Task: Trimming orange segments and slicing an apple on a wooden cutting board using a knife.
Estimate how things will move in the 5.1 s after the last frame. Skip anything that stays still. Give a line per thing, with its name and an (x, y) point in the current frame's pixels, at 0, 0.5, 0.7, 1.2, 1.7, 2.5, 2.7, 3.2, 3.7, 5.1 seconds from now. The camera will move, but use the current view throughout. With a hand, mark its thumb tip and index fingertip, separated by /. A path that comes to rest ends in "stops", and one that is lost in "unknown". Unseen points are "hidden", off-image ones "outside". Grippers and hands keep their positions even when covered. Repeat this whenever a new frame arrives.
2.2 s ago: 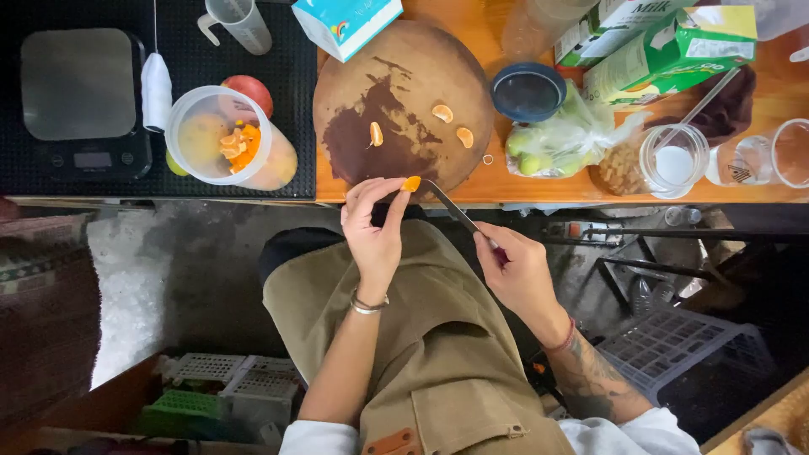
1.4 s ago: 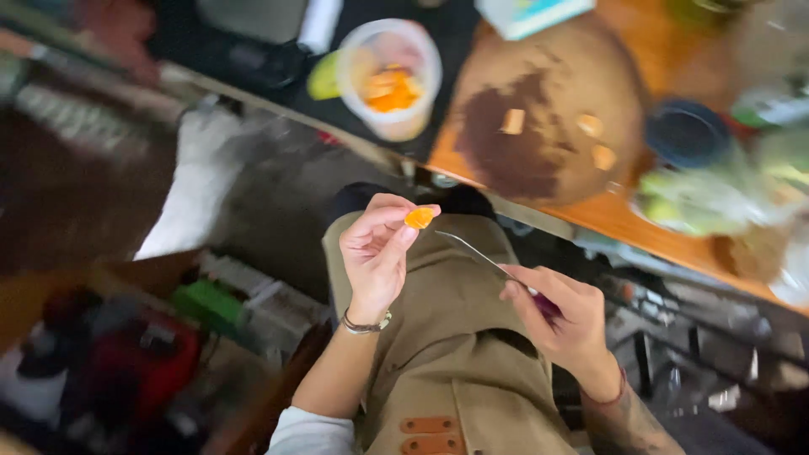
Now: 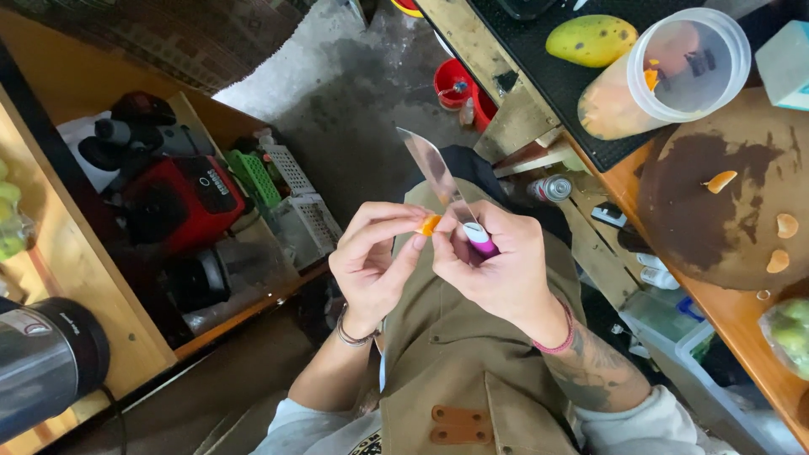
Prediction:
knife with purple handle: (454, 202) (457, 200) (457, 199) (468, 194) (479, 190) (478, 197) (473, 197) (469, 202) (465, 210) (249, 415)
peeled orange segment: (430, 225) (433, 226) (435, 229) (442, 229) (443, 229) (431, 225) (432, 228) (438, 232) (439, 232) (451, 210)
left hand: (426, 234)/(423, 221) (429, 239)/(423, 227) (430, 242)/(426, 229) (437, 241)/(434, 228) (435, 240)/(435, 228) (426, 233)/(423, 222) (430, 236)/(428, 225) (435, 240)/(431, 230) (437, 241)/(433, 231) (443, 221)/(443, 204)
right hand: (435, 228)/(440, 235) (435, 233)/(441, 236) (438, 235)/(443, 243) (446, 242)/(454, 245) (459, 238)/(463, 245) (454, 242)/(459, 253) (442, 239)/(450, 242) (442, 237)/(454, 247) (440, 238)/(452, 250) (270, 404)/(246, 388)

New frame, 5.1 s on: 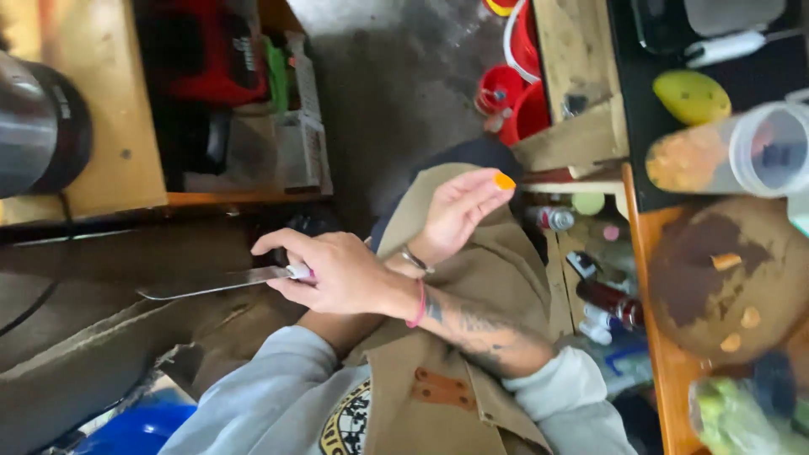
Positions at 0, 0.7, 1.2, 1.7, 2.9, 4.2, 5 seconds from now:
knife with purple handle: (253, 277) (510, 264) (676, 299) (673, 293) (660, 289) outside (716, 396)
peeled orange segment: (503, 181) (531, 199) (617, 251) (630, 253) (630, 255) outside hidden
left hand: (491, 187)/(497, 172) (519, 198)/(530, 187) (602, 246)/(617, 240) (618, 250)/(637, 238) (631, 248)/(649, 237) outside (735, 282)/(759, 269)
right hand: (277, 277)/(262, 249) (473, 253)/(478, 250) (617, 273)/(652, 259) (615, 260)/(643, 255) (604, 260)/(625, 273) outside (686, 382)/(663, 392)

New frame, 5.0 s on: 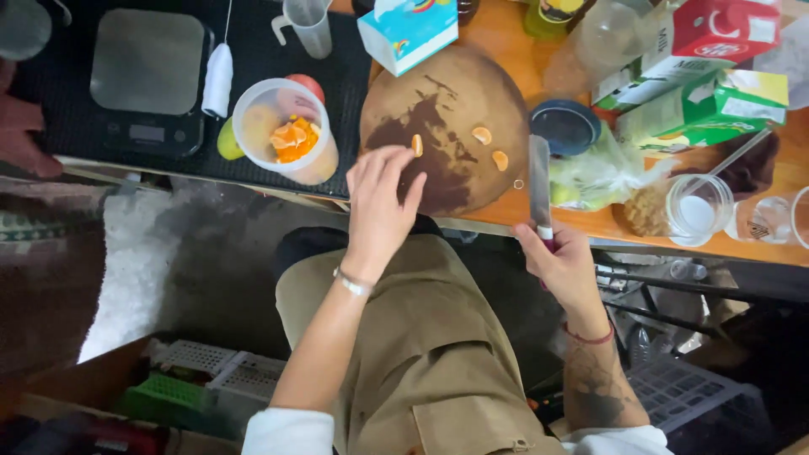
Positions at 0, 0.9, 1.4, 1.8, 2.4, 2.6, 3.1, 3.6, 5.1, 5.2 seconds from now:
knife with purple handle: (541, 209) (495, 229) (497, 233) (496, 202) (481, 192) (480, 190) (503, 211) (484, 226) (476, 224) (480, 230)
peeled orange segment: (417, 145) (462, 198) (464, 196) (462, 199) (463, 198) (457, 203) (457, 206) (457, 202) stops
left hand: (423, 173)/(415, 154) (463, 205)/(459, 195) (465, 204)/(461, 200) (461, 199)/(460, 200) (456, 192)/(455, 193) (400, 213)/(400, 218) (186, 339)/(195, 343) (455, 212)/(450, 202) (452, 204)/(451, 202) (453, 204)/(450, 202)
right hand: (520, 228)/(524, 251) (501, 246)/(495, 247) (503, 247)/(500, 245) (473, 220)/(479, 210) (452, 211)/(462, 193) (456, 213)/(462, 192) (491, 229)/(505, 211) (492, 242)/(487, 241) (484, 237)/(484, 242) (487, 244)/(487, 248)

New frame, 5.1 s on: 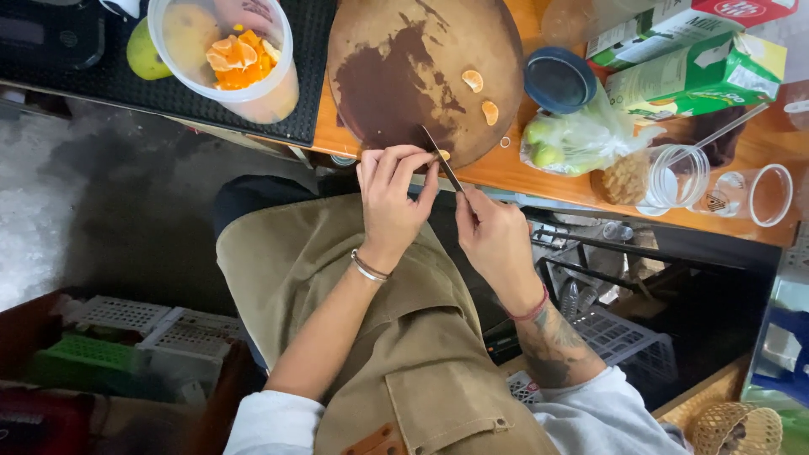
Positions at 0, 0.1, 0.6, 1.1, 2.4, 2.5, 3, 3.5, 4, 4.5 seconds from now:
knife with purple handle: (458, 185) (461, 192) (475, 219) (457, 116) (469, 107) (469, 107) (469, 107) (469, 107) (469, 107) (453, 102)
peeled orange segment: (441, 155) (441, 155) (439, 156) (435, 154) (382, 190) (376, 192) (357, 138) hidden hidden hidden
peeled orange segment: (489, 112) (489, 112) (489, 112) (489, 112) (489, 112) (489, 112) (489, 112) (488, 112) (487, 112) (403, 132)
left hand: (434, 160)/(434, 158) (435, 161)/(433, 158) (437, 160)/(434, 157) (433, 158)/(432, 157) (373, 196)/(373, 182) (362, 197)/(365, 184) (209, 125)/(184, 111) (203, 187)/(192, 176) (345, 213)/(344, 200) (350, 209)/(352, 196)
right hand: (463, 199)/(461, 204) (466, 207)/(464, 211) (486, 239)/(482, 240) (456, 142)/(472, 123) (387, 202)/(409, 191) (380, 207)/(403, 198) (346, 156)/(368, 145) (447, 117)/(453, 104) (484, 120)/(500, 93) (437, 138)/(440, 118)

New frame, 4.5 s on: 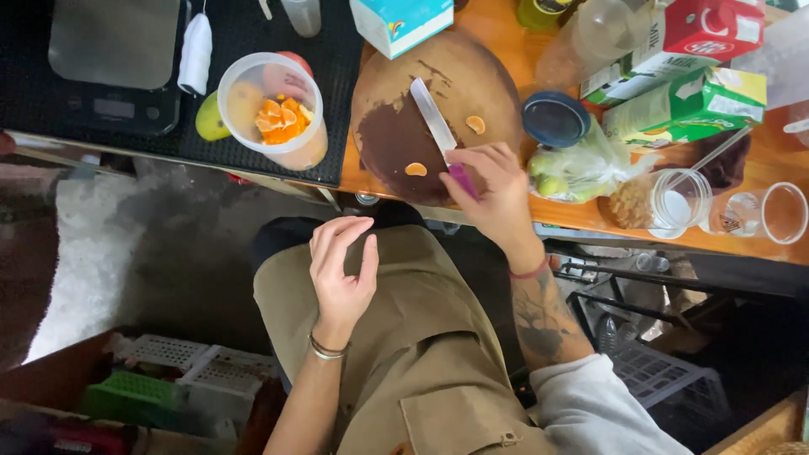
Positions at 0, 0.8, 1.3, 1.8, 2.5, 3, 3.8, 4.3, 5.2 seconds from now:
knife with purple handle: (446, 140) (463, 150) (472, 156) (467, 176) (458, 195) (450, 204) (442, 195) (483, 231) (427, 145)
left hand: (371, 235)/(371, 224) (397, 224)/(400, 215) (401, 225)/(407, 217) (400, 186)/(401, 174) (420, 181)/(412, 179) (418, 177)/(412, 177) (418, 173)/(411, 178) (420, 175)/(416, 177) (411, 178)/(413, 180)
right hand: (445, 172)/(446, 156) (479, 185)/(480, 172) (490, 184)/(490, 173) (487, 202)/(476, 188) (466, 215)/(459, 202) (460, 223)/(454, 207) (454, 218)/(449, 203) (495, 251)/(490, 243) (418, 181)/(420, 174)

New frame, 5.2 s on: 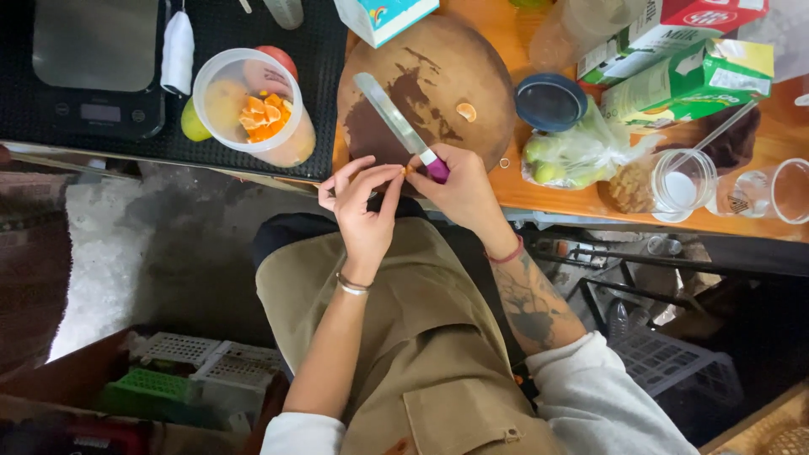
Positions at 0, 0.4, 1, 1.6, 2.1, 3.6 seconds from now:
knife with purple handle: (410, 138) (402, 182) (312, 223) (356, 98) (480, 114) (397, 251)
peeled orange segment: (407, 169) (375, 243) (286, 295) hidden hidden hidden
peeled orange segment: (466, 111) (466, 111) (466, 111) (466, 111) (463, 113) (428, 153)
left hand: (401, 172)/(403, 174) (362, 248)/(359, 240) (261, 307)/(256, 303) (222, 152)/(224, 143) (361, 207)/(364, 204) (403, 265)/(383, 233)
right hand: (410, 175)/(412, 167) (386, 254)/(390, 231) (316, 297)/(318, 283) (348, 140)/(363, 143) (466, 121)/(472, 108) (424, 283)/(431, 193)

